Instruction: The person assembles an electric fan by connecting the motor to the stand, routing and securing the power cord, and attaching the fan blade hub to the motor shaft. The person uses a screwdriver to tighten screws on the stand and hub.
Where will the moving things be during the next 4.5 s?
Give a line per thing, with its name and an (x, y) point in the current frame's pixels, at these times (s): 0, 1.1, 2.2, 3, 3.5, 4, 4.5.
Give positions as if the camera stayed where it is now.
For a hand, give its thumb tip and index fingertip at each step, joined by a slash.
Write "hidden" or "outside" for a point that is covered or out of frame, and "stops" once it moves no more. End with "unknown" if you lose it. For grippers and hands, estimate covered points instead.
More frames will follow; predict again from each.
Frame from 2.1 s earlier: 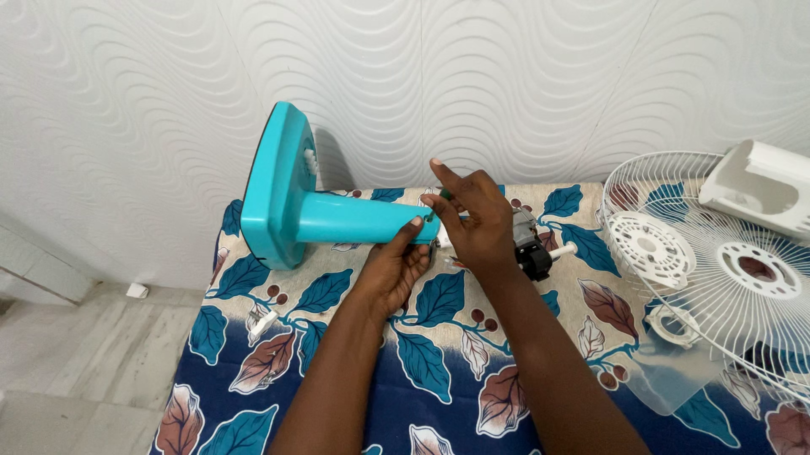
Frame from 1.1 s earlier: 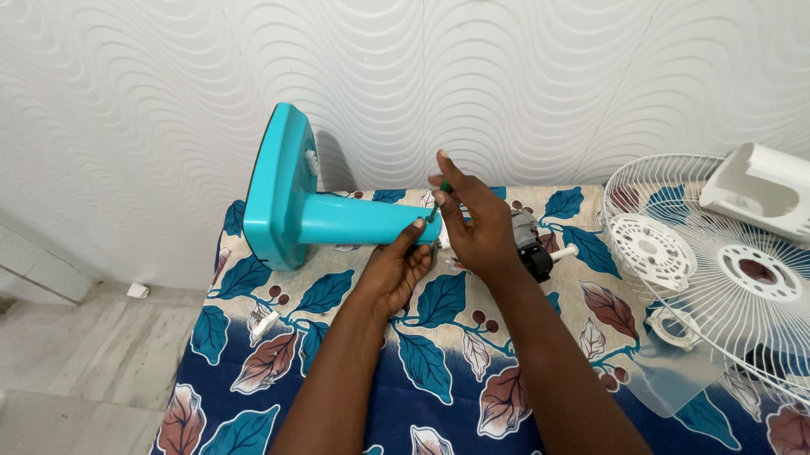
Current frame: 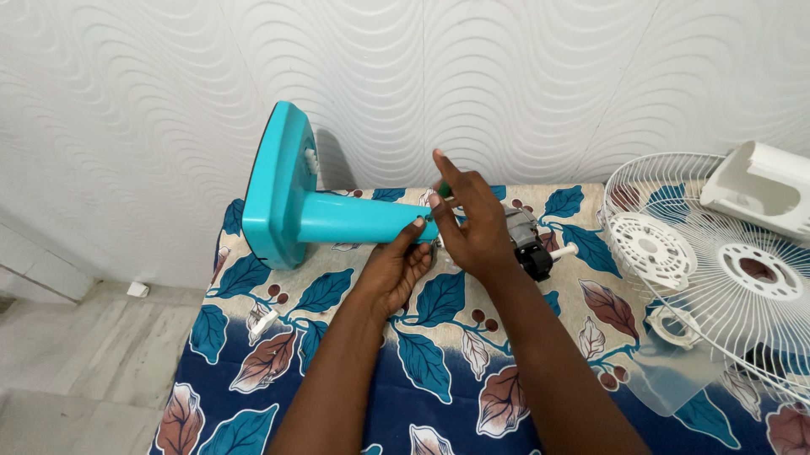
green-handled screwdriver: (443, 195) (444, 197) (454, 198) (440, 201) (440, 206) (448, 208) (447, 213)
right hand: (432, 199)/(438, 153) (436, 199)/(438, 154) (434, 202)/(442, 158) (438, 209)/(433, 167) (435, 211)/(430, 185) (429, 210)/(445, 196) (438, 216)/(431, 183)

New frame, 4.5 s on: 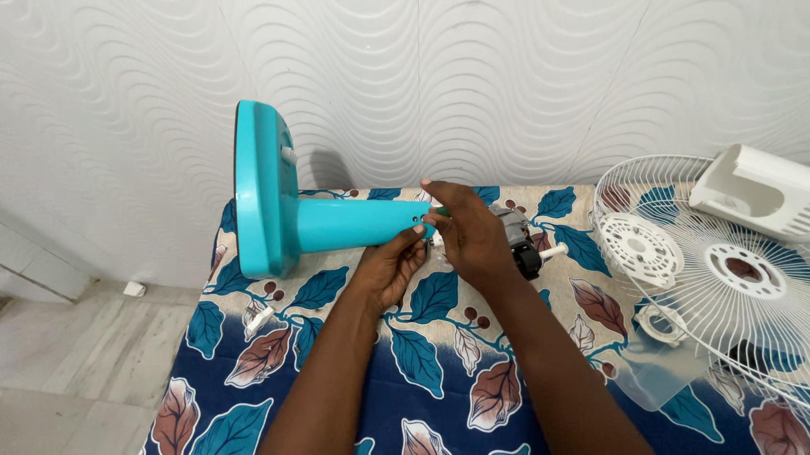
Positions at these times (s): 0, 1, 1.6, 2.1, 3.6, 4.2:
right hand: (433, 214)/(426, 182) (433, 210)/(438, 197) (432, 217)/(426, 185) (439, 218)/(424, 184) (443, 210)/(446, 193) (445, 206)/(456, 186)

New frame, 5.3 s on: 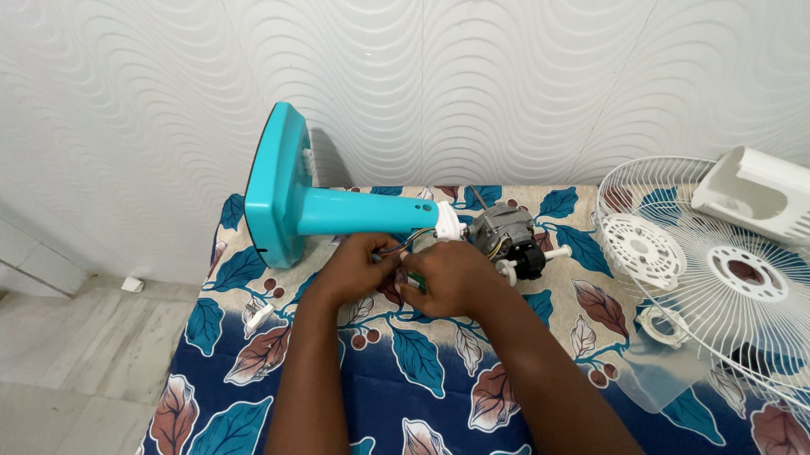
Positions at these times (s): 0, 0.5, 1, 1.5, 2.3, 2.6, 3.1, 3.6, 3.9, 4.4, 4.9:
green-handled screwdriver: (415, 278) (424, 326) stops
thin metal bolt: hidden hidden hidden (416, 242) (418, 241) (421, 242) (425, 225) (423, 245) (423, 247) (424, 233) hidden
left hand: (405, 253)/(405, 266) (394, 248)/(393, 241) (394, 235)/(393, 245) (407, 246)/(410, 257) (414, 241)/(421, 242) (416, 242)/(418, 237) (412, 235)/(417, 248) (415, 241)/(417, 241) (419, 243)/(415, 235) (413, 238)/(415, 237) (411, 239)/(413, 240)
right hand: (404, 289)/(409, 272) (398, 254)/(398, 227) (416, 246)/(410, 239) (424, 239)/(429, 238) (431, 246)/(428, 238) (431, 248)/(425, 245) (430, 235)/(438, 235) (434, 255)/(432, 249) (435, 260)/(434, 255) (425, 240)/(433, 241) (427, 243)/(430, 243)

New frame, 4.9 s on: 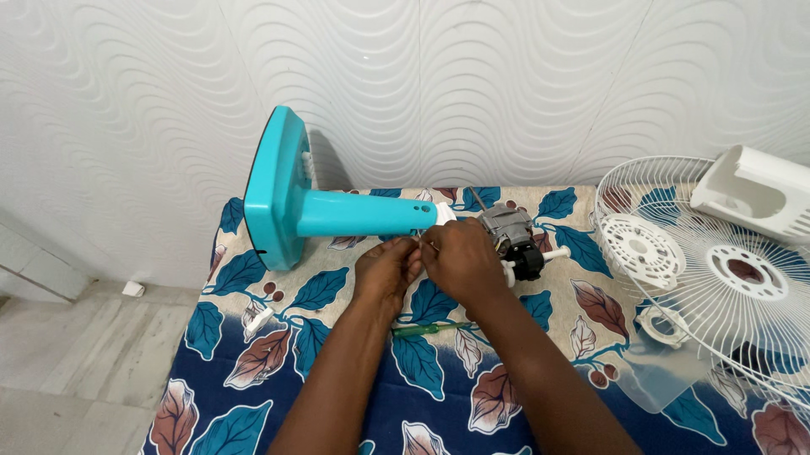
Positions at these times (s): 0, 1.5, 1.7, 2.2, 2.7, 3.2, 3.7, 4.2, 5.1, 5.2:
grey fan motor: (510, 235) (510, 235) (510, 235) (510, 235) (510, 235) (510, 235) (510, 235) (510, 235) (490, 240) (491, 240)
left hand: (410, 240)/(412, 241) (383, 213)/(400, 216) stops
right hand: (426, 244)/(429, 245) (416, 239)/(418, 238) (417, 245)/(414, 240) (419, 246)/(413, 237) (419, 239)/(420, 233) (416, 239)/(427, 232) (418, 253)/(420, 241) (417, 235)/(429, 235) (489, 200)/(511, 199) (482, 209)/(513, 211)

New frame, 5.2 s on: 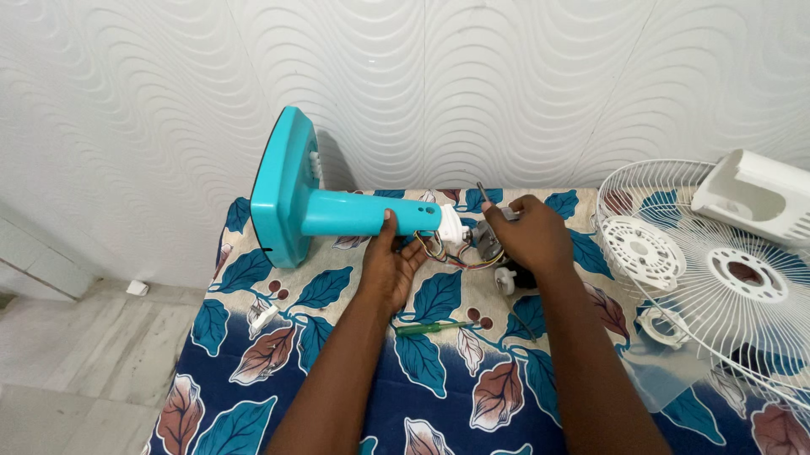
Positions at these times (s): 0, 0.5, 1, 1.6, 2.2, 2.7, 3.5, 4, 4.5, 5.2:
grey fan motor: (494, 240) (497, 242) (495, 244) (496, 245) (489, 242) (479, 241) (511, 243) stops
white plastic wing knob: (263, 318) (263, 318) (263, 318) (263, 318) (263, 318) (308, 304) (384, 280) (429, 222) (439, 213) (432, 215)
left hand: (388, 212)/(404, 219) (391, 210)/(400, 214) (393, 211)/(400, 215) (395, 213)/(402, 217) (382, 249)/(377, 256) (280, 300)/(275, 289) (388, 255)/(383, 256) (367, 213)/(379, 231) (393, 209)/(394, 208) (396, 225)/(381, 207)
right hand: (485, 209)/(516, 211) (480, 224)/(511, 211) (480, 224)/(501, 216) (481, 224)/(505, 217) (476, 211)/(506, 212) (485, 200)/(505, 205) (409, 251)/(414, 236) (422, 226)/(427, 212) (439, 214)/(444, 199) (433, 223)/(434, 206)

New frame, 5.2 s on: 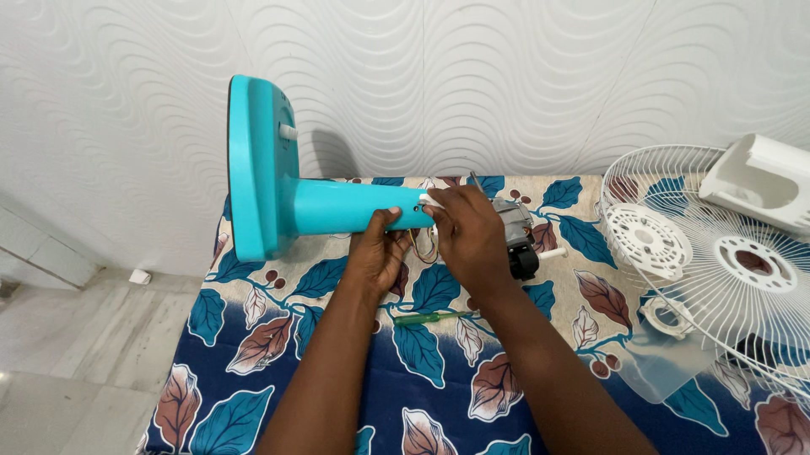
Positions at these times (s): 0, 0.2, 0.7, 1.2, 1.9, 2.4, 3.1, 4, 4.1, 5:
white plastic wing knob: (429, 201) (431, 204) (415, 211) (415, 219) (415, 216) (415, 220) (422, 214) (420, 220) stops
left hand: (395, 212)/(380, 194) (390, 212)/(391, 203) (387, 213)/(390, 207) (388, 215)/(388, 212) (390, 215)/(390, 210) (392, 217)/(393, 213) (394, 212)/(397, 208) (391, 219)/(394, 210) stops
right hand: (432, 210)/(432, 193) (425, 212)/(430, 193) (419, 221)/(417, 204) (408, 225)/(407, 200) (410, 222)/(420, 204) (409, 232)/(415, 204) (416, 234)/(420, 228) (427, 229)/(420, 201) (426, 230)/(423, 204) (426, 242)/(415, 201)

